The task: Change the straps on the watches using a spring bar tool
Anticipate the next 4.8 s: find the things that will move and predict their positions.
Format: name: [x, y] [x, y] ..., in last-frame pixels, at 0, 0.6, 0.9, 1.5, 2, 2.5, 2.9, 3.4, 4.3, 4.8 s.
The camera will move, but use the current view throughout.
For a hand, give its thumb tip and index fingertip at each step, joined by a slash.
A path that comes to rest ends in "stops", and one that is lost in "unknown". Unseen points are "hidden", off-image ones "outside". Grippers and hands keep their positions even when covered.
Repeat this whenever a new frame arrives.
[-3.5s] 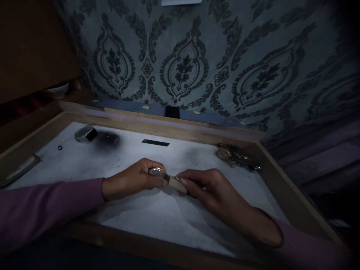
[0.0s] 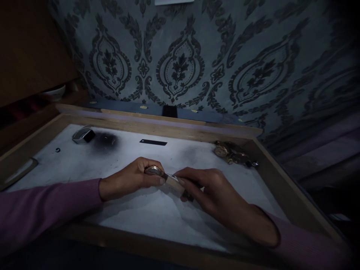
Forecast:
right hand: [179, 178]/[170, 186] [180, 179]/[173, 187] [179, 179]/[171, 186] [176, 180]/[172, 190] [176, 179]/[167, 185] [175, 181]/[163, 186] [173, 180]/[164, 190] [173, 180]/[167, 192] stops

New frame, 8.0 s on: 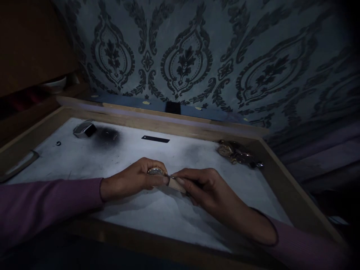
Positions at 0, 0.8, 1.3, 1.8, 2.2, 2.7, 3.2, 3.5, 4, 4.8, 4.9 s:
left hand: [177, 179]/[165, 186] [174, 177]/[166, 182] [175, 179]/[165, 183] [175, 180]/[164, 186] [171, 187]/[165, 184] [174, 181]/[166, 182] [167, 175]/[162, 180] [165, 175]/[162, 180] [167, 184]/[163, 182] stops
right hand: [175, 179]/[168, 191] [176, 179]/[168, 187] [175, 178]/[167, 186] [176, 182]/[166, 190] [176, 179]/[165, 187] [177, 179]/[167, 186] [174, 176]/[167, 183] [174, 176]/[167, 183] [176, 178]/[166, 184] [176, 177]/[170, 186] [177, 177]/[172, 186]

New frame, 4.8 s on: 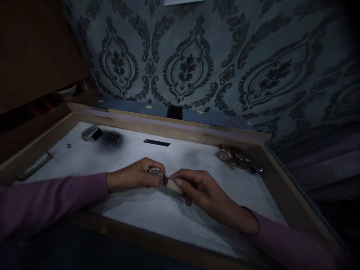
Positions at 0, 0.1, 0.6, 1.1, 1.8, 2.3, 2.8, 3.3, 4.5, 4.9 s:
round metal watch case: [156, 174] [156, 174] [158, 174] [160, 177] [160, 180] [162, 184] stops
left hand: [165, 185]/[163, 183] [166, 185]/[163, 183] [170, 185]/[165, 183] [167, 190]/[163, 187] [171, 194]/[165, 190] [169, 199]/[167, 187] [171, 199]/[168, 187] [170, 197]/[166, 191] [170, 204]/[166, 196] [173, 205]/[167, 196]
right hand: [173, 180]/[168, 188] [174, 180]/[170, 188] [172, 182]/[177, 186] [168, 186]/[171, 187] [168, 188]/[169, 189] [170, 188]/[171, 190] [171, 186]/[173, 188] [170, 187]/[173, 187] [170, 190]/[172, 192] [170, 192]/[173, 192]

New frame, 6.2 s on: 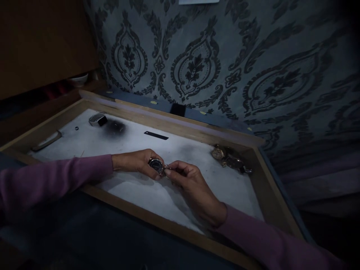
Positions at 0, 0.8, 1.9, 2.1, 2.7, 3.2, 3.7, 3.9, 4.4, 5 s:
round metal watch case: [156, 166] [156, 161] [156, 159] [156, 158] [160, 160] stops
beige watch strap: [166, 172] [167, 169] [165, 168] [166, 168] [173, 161] stops
left hand: [161, 181]/[162, 176] [163, 173]/[162, 170] [165, 172]/[157, 169] [165, 171]/[157, 168] [165, 171]/[161, 169] [166, 171]/[155, 170] [166, 168]/[161, 171] stops
right hand: [163, 169]/[164, 171] [164, 166]/[167, 168] [162, 166]/[164, 167] [162, 165]/[164, 166] [171, 158]/[174, 161] stops

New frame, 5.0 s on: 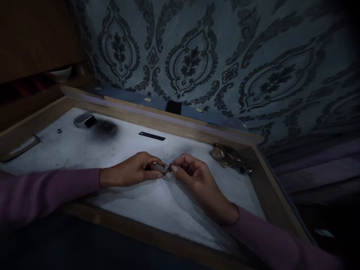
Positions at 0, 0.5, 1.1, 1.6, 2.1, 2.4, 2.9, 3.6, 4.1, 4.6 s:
beige watch strap: [171, 169] [170, 170] [170, 170] [170, 169] [170, 170] [170, 171] [170, 173] [171, 178] [171, 180] [171, 176]
left hand: [164, 176]/[161, 180] [164, 177]/[161, 180] [164, 177]/[160, 180] [164, 177]/[160, 181] [164, 177]/[161, 181] [164, 178]/[161, 182] [166, 179]/[161, 182] [170, 185]/[163, 183] [174, 186]/[166, 184] [173, 184]/[165, 182]
right hand: [169, 166]/[172, 169] [169, 166]/[172, 170] [169, 166]/[171, 169] [170, 167]/[172, 170] [170, 167]/[171, 172] [171, 169]/[172, 175] [170, 171]/[171, 178] [171, 174]/[172, 179] [170, 178]/[172, 183] [172, 172]/[171, 178]

